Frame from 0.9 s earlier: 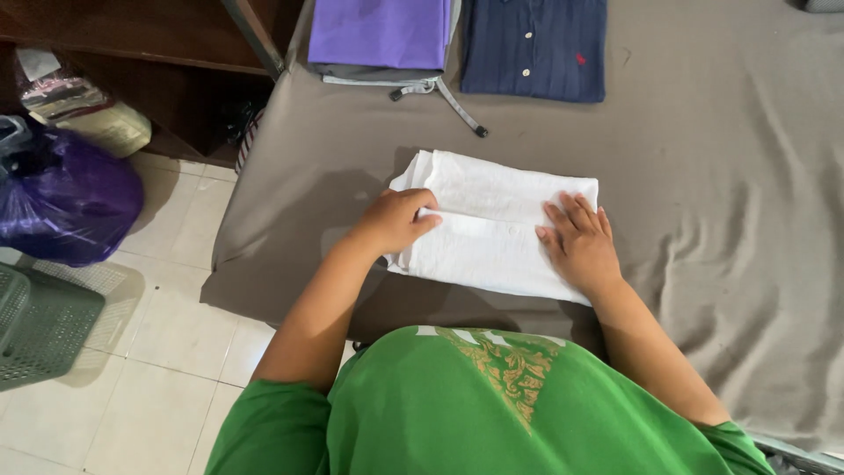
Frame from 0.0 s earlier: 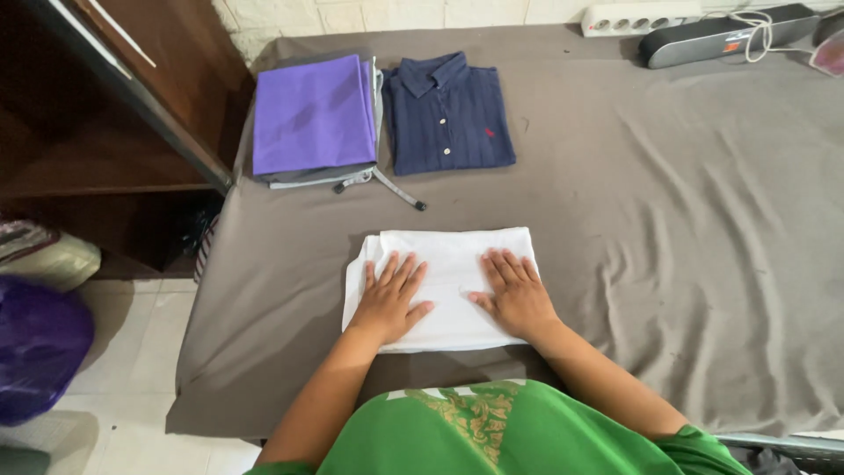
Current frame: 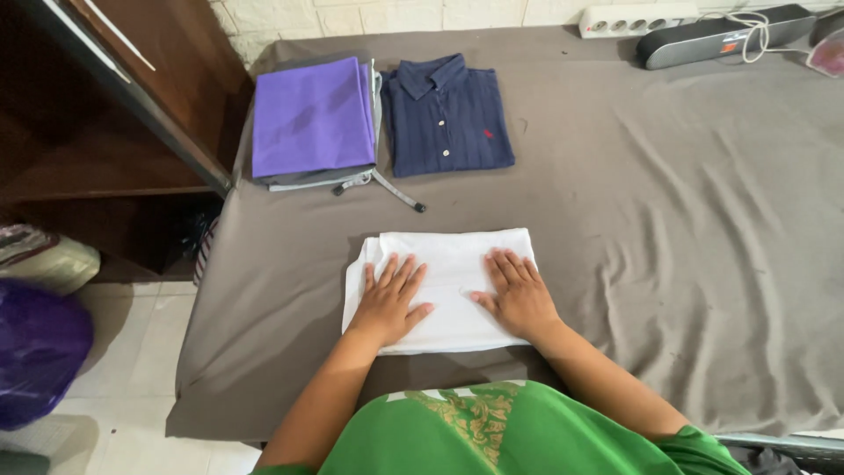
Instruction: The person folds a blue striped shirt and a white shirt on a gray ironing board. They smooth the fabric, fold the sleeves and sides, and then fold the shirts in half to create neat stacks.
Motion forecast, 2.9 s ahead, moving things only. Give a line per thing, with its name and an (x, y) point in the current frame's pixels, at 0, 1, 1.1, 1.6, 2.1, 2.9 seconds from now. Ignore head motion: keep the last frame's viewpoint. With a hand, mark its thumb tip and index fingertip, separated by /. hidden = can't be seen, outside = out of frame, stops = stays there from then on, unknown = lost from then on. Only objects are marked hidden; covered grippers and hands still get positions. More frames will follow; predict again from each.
folded white shirt: (446, 292) (446, 292) (446, 292) (446, 292) (443, 283) (403, 304)
left hand: (430, 309)/(424, 268) (443, 312)/(432, 270) (445, 321)/(431, 272) (439, 324)/(428, 276) (422, 311)/(427, 283) (360, 281)/(399, 275)
right hand: (472, 297)/(489, 258) (479, 272)/(495, 241) (462, 301)/(475, 260) (462, 305)/(469, 263) (518, 264)/(546, 240) (402, 380)/(387, 337)

